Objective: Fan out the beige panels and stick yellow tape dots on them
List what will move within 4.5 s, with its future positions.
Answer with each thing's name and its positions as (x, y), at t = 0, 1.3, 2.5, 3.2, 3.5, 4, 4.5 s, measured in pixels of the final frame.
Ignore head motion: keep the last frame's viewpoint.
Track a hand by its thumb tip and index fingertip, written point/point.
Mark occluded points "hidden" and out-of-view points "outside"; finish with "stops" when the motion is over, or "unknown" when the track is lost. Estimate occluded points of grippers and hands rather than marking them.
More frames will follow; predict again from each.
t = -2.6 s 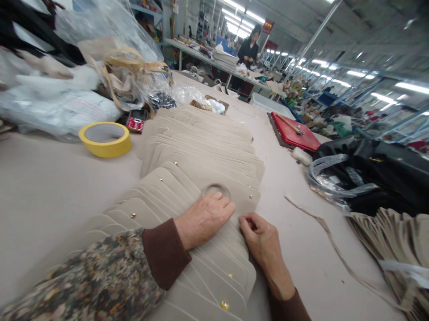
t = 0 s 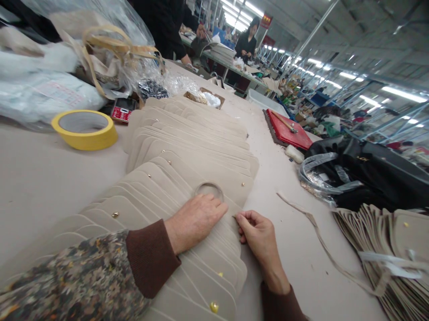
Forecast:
left hand: (219, 214)/(217, 220) (227, 216)/(239, 207) (219, 205)/(217, 210) (219, 210)/(218, 214) (218, 210)/(218, 214) (217, 210)/(216, 217) (222, 214)/(240, 202)
right hand: (237, 214)/(237, 221) (240, 219)/(235, 216) (241, 209)/(238, 212) (234, 216)/(230, 219) (232, 214)/(231, 212) (232, 215)/(229, 218) (241, 215)/(236, 215)

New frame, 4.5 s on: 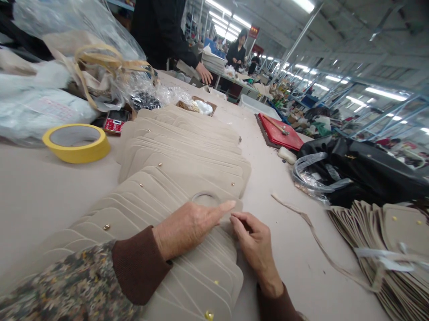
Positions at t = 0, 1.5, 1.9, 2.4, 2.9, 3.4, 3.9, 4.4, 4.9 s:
clear tape roll: (204, 204) (201, 199) (201, 199) (202, 199) (206, 200) (207, 206) (206, 205) (198, 192) (197, 197)
left hand: (215, 220)/(232, 207) (210, 216)/(211, 223) (210, 215)/(210, 221) (210, 214)/(211, 221) (218, 214)/(226, 210) (220, 221)/(228, 211) (222, 217)/(217, 225) (210, 211)/(209, 213) (206, 213)/(207, 219)
right hand: (235, 220)/(230, 220) (232, 217)/(231, 223) (233, 216)/(237, 211) (230, 214)/(228, 218) (229, 224)/(227, 225) (230, 222)/(222, 224) (227, 213)/(227, 220) stops

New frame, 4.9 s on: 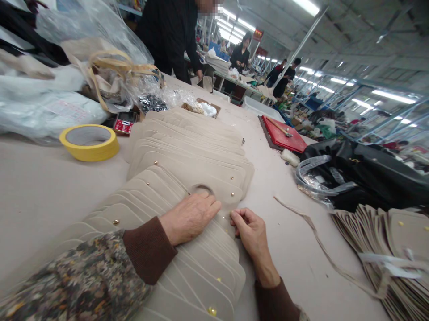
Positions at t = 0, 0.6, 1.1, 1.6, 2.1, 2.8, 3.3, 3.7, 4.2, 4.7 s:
clear tape roll: (200, 196) (195, 201) (196, 200) (197, 199) (204, 202) (206, 203) (202, 200) stops
left hand: (209, 211)/(211, 217) (203, 216)/(207, 221) (205, 216)/(205, 221) (205, 216)/(206, 223) (214, 216)/(229, 205) (216, 216)/(216, 221) (212, 217)/(210, 222) (211, 221)/(211, 225) stops
right hand: (232, 212)/(231, 218) (225, 218)/(225, 225) (231, 216)/(230, 220) (224, 216)/(222, 221) (227, 221)/(223, 222) (227, 221)/(223, 222) (234, 213)/(234, 218) (227, 219)/(227, 226) (227, 220)/(230, 220) (226, 218)/(223, 223)

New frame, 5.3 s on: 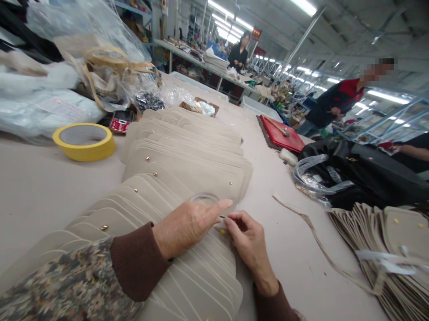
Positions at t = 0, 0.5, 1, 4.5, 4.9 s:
clear tape roll: (204, 205) (206, 206) (201, 195) hidden (211, 202)
left hand: (218, 219)/(229, 203) (217, 217)/(217, 222) (214, 210)/(212, 215) unknown
right hand: (228, 220)/(227, 221) (229, 221)/(224, 221) (240, 207)/(239, 212) unknown

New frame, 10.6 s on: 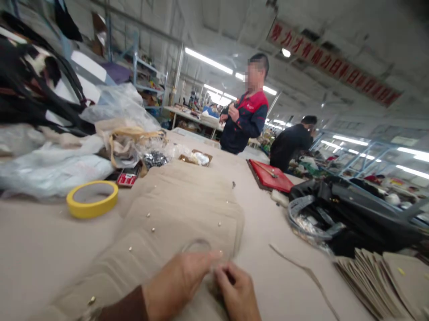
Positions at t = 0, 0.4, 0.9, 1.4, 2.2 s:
clear tape roll: (196, 251) (197, 258) (198, 260) (197, 257) (193, 253)
left hand: (203, 275)/(220, 265) (208, 281)/(219, 260) (208, 284)/(219, 266) (206, 275)/(208, 284) (200, 275)/(201, 284)
right hand: (218, 271)/(213, 283) (219, 279)/(212, 277) (218, 280)/(213, 279) (221, 281)/(214, 283) (222, 272)/(223, 279)

